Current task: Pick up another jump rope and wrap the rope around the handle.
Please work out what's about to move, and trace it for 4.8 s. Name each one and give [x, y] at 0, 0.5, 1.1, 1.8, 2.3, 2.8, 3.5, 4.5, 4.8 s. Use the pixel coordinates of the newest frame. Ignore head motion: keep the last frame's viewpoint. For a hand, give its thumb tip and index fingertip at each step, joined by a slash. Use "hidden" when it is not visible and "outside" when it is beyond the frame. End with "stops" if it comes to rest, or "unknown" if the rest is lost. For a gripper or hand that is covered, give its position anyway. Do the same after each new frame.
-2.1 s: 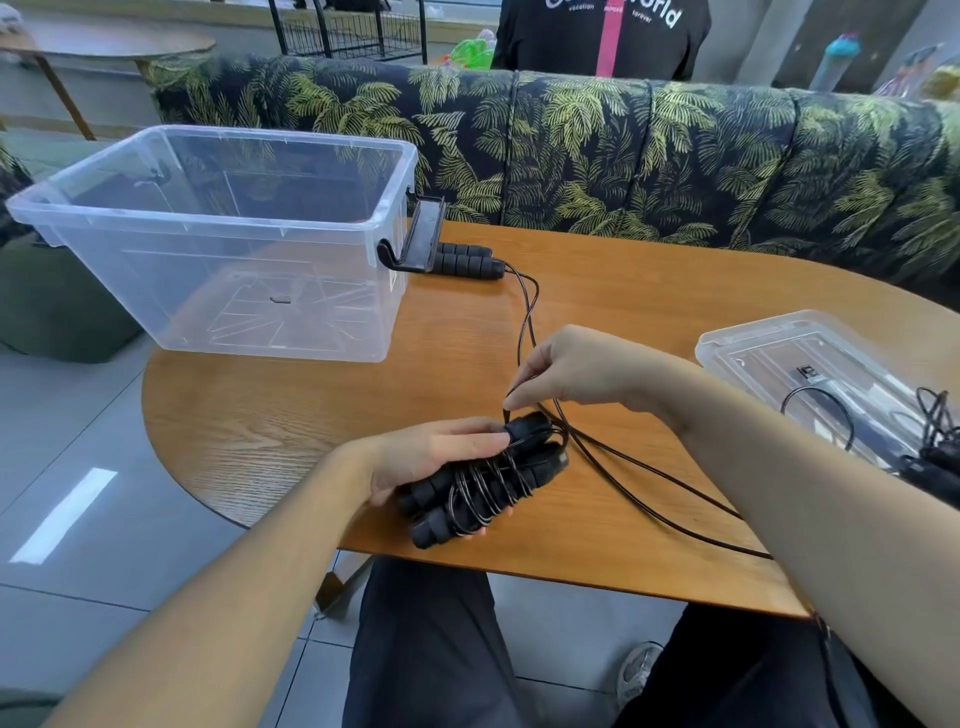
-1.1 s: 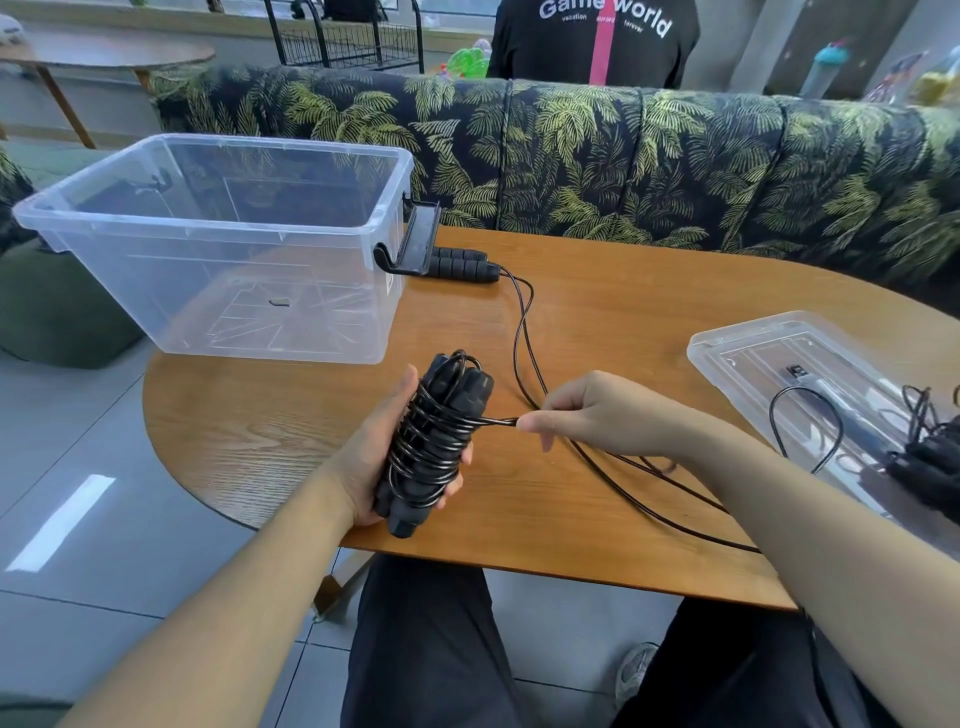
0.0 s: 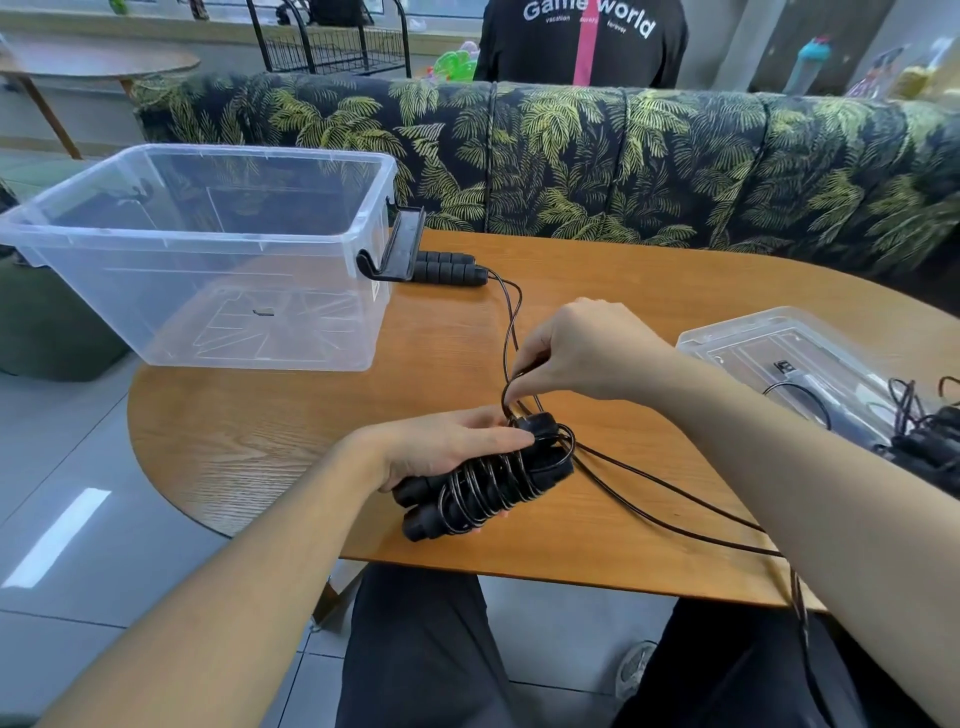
black jump rope: [487, 480] [492, 454] [478, 431] [485, 448] [493, 462] [499, 466] [504, 466] [504, 471] [506, 475]
left hand: [531, 440]/[524, 444] [515, 391]/[517, 408] [482, 371]/[510, 404] [500, 400]/[524, 437] [519, 420]/[529, 429] [524, 426]/[530, 418] [525, 426]/[534, 414] [513, 408]/[534, 428] [521, 416]/[547, 428]
right hand: [497, 392]/[512, 382] [491, 379]/[478, 379] [518, 400]/[493, 380] [556, 418]/[563, 419] [560, 442]/[549, 432] [563, 431]/[558, 431] [572, 400]/[569, 389] [561, 438]/[560, 422] [552, 442]/[552, 425]

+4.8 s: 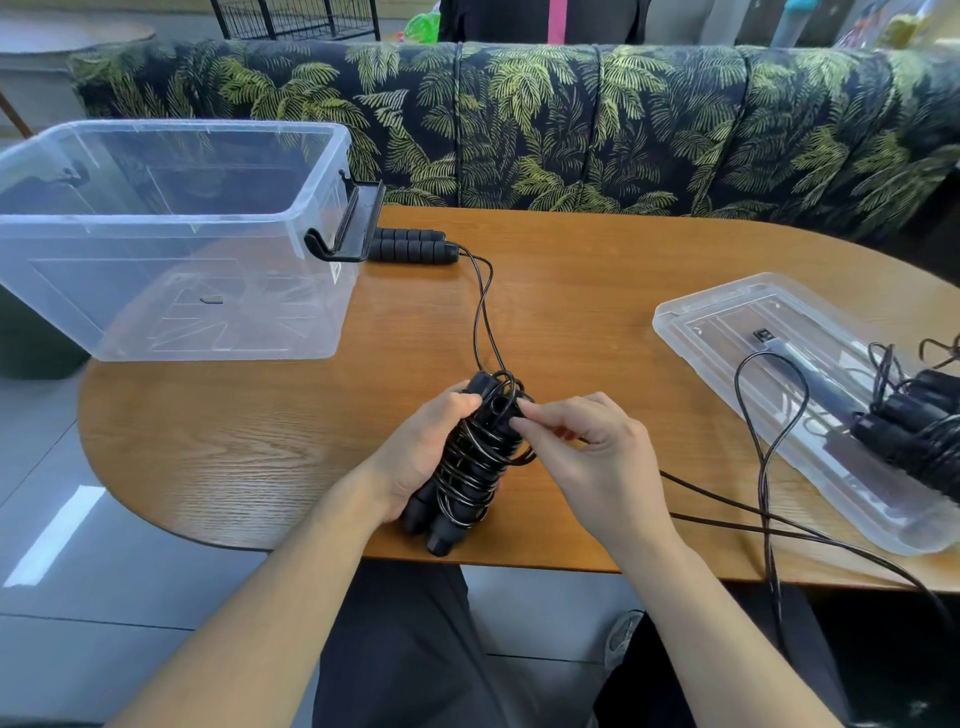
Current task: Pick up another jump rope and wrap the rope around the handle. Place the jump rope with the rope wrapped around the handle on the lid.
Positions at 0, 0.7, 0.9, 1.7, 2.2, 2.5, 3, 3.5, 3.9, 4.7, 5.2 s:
black jump rope: [470, 462] [470, 467] [474, 466] [493, 458] [506, 440] [552, 402] [722, 341] [817, 294] [799, 311] [790, 311] [790, 311]
left hand: [484, 400]/[512, 411] [501, 421]/[512, 408] [503, 412]/[517, 407] [589, 427]/[549, 412] [594, 421]/[550, 396] [623, 340]/[563, 341] [804, 311]/[729, 270] [859, 318]/[840, 265] [779, 303]/[770, 285] [435, 292]/[435, 280] [426, 295]/[424, 272]
right hand: [517, 425]/[516, 408] [517, 420]/[523, 414] [525, 419]/[516, 412] [569, 410]/[561, 419] [631, 367]/[615, 368] [627, 392]/[619, 369] [806, 352]/[785, 326] [824, 353]/[804, 347] [788, 348]/[778, 344] [505, 257]/[517, 252] [431, 269]/[424, 211]

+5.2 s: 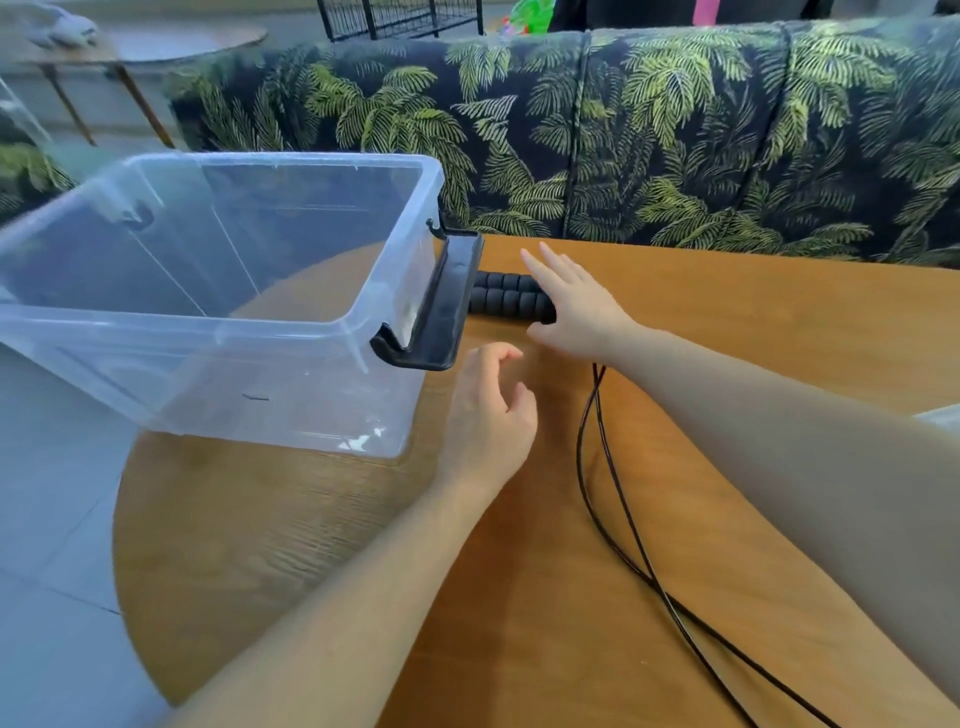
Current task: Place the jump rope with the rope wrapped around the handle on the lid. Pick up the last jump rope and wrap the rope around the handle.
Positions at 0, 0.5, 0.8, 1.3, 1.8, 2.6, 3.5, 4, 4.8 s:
black jump rope: [513, 297] [561, 343] [625, 446] [637, 554] [617, 569] [707, 600] [727, 628] [665, 529] [588, 515]
left hand: [522, 380]/[521, 349] [552, 400]/[515, 322] [598, 470]/[593, 404] [607, 589]/[585, 539] [578, 587]/[597, 495] [660, 625]/[702, 571] [708, 638]/[702, 569] [659, 535]/[639, 494] [584, 505]/[601, 497]
right hand: [527, 329]/[524, 254] [587, 388]/[579, 329] [648, 494]/[632, 411] [685, 619]/[667, 504] [744, 599]/[721, 571] [892, 568]/[875, 573] [945, 528]/[958, 580] [937, 556]/[922, 566] [811, 631]/[773, 601]

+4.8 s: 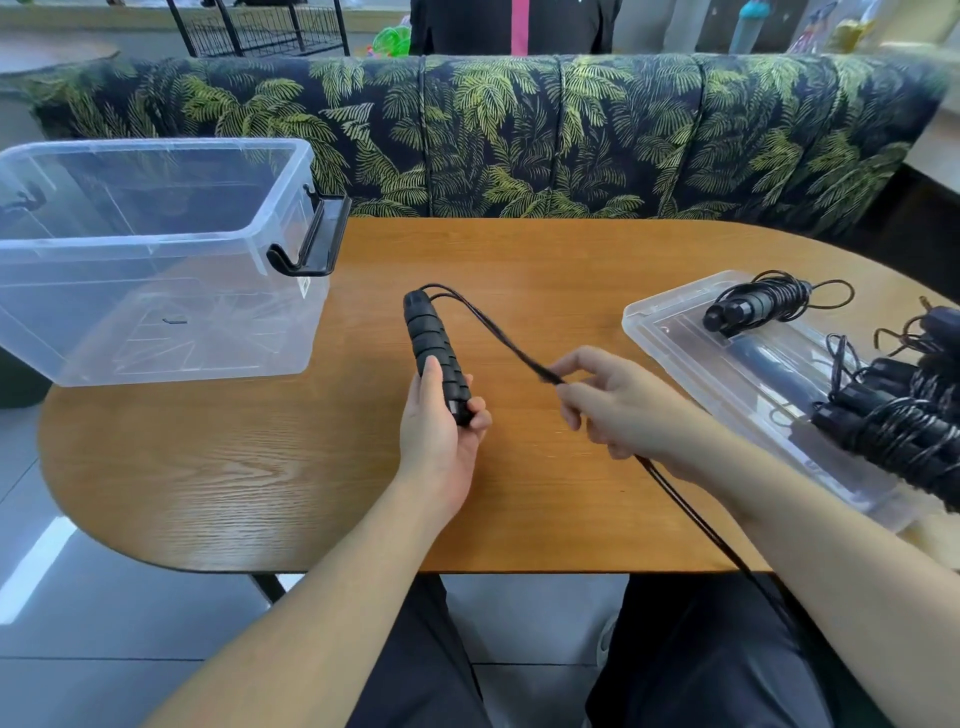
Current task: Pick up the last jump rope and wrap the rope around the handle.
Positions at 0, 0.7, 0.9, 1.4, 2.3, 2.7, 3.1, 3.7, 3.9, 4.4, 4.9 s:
black jump rope: [437, 356] [451, 350] [445, 350] [458, 362] [546, 475] [539, 469] [484, 389] [475, 373] [481, 374] [481, 365] [490, 362]
left hand: [438, 359]/[454, 362] [479, 370]/[484, 368] [466, 369]/[487, 385] [464, 408]/[495, 396] [508, 511]/[548, 493] [527, 476]/[533, 490] [493, 411]/[504, 401] [484, 425]/[483, 393] [483, 422]/[492, 396] [455, 389]/[478, 384] [437, 380]/[477, 383]
right hand: [559, 383]/[540, 375] [533, 436]/[518, 441] [558, 429]/[562, 453] [587, 420]/[595, 444] [523, 413]/[530, 411] [470, 407]/[490, 406] [477, 396]/[457, 402] [512, 436]/[524, 446] [503, 442]/[512, 454] [501, 429]/[534, 461] [542, 433]/[544, 455]

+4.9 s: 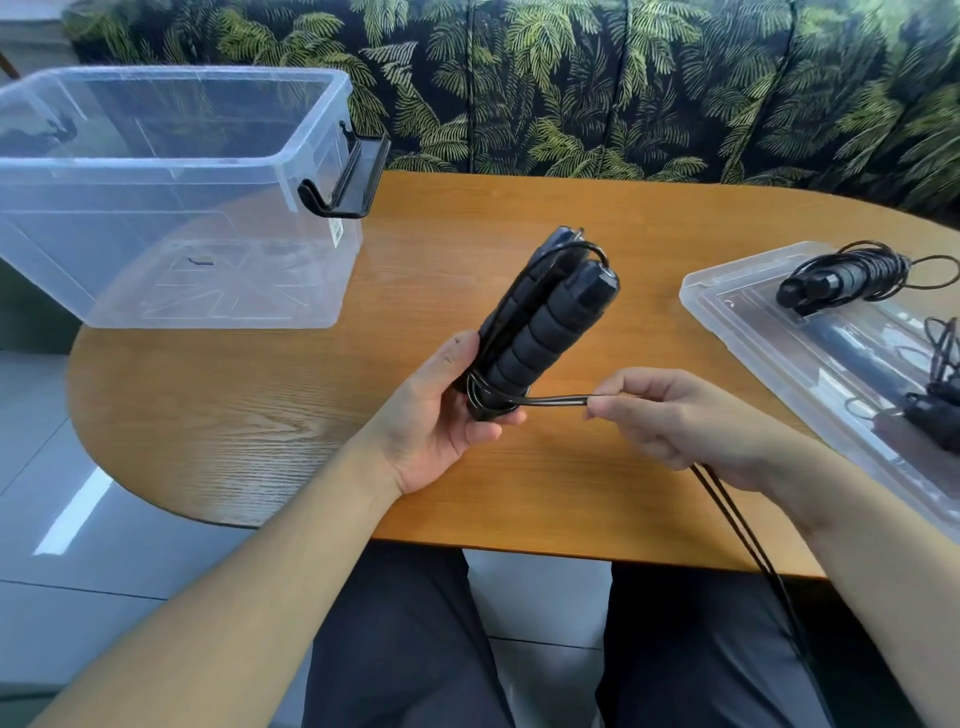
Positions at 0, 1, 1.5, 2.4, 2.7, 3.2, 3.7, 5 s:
black jump rope: [537, 321] [594, 459] [585, 408] [506, 314] [518, 324] [543, 332] [592, 404] [553, 351]
left hand: [477, 337]/[519, 346] [549, 398]/[564, 411] [556, 380]/[573, 369] [459, 312]/[494, 326] [482, 333]/[496, 328] [490, 338]/[533, 355] [542, 387]/[574, 385] [526, 339]/[538, 346]
right hand: [593, 404]/[591, 429] [572, 374]/[588, 377] [536, 348]/[563, 352] [549, 371]/[561, 418] [550, 382]/[574, 425] [619, 403]/[633, 436] [665, 433]/[672, 428] [567, 396]/[571, 407]

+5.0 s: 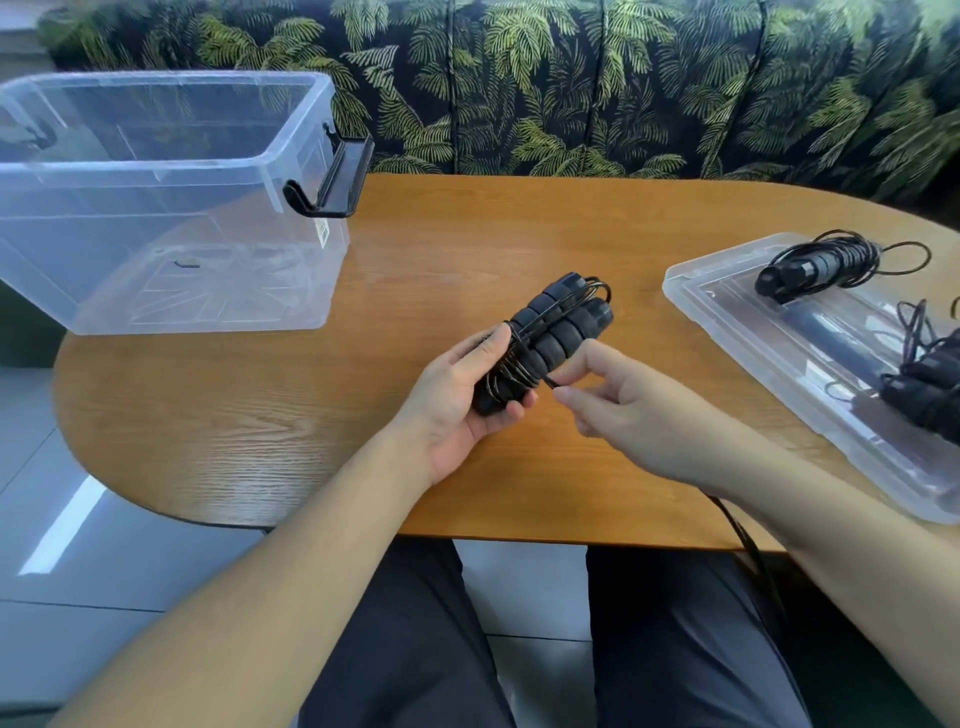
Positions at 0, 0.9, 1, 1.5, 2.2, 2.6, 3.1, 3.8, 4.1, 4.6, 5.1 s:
black jump rope: [540, 342] [512, 328] [506, 327] [564, 388] [547, 411] [522, 390] [505, 358] [507, 361] [511, 364] [552, 423] [532, 407]
left hand: [514, 332]/[526, 340] [480, 324]/[513, 336] [474, 322]/[511, 333] [544, 381]/[554, 374] [550, 403]/[561, 365] [531, 375]/[540, 356] [499, 342]/[497, 337] [489, 339]/[521, 352] [491, 343]/[514, 342] [547, 412]/[549, 397] [551, 364]/[555, 362]
right hand: [555, 386]/[559, 396] [608, 383]/[656, 417] [624, 363]/[658, 394] [608, 331]/[632, 347] [523, 351]/[549, 361] [533, 337]/[531, 366] [556, 388]/[560, 398] [606, 359]/[610, 380] [626, 327]/[614, 344] [580, 350]/[573, 360] [533, 343]/[531, 365]

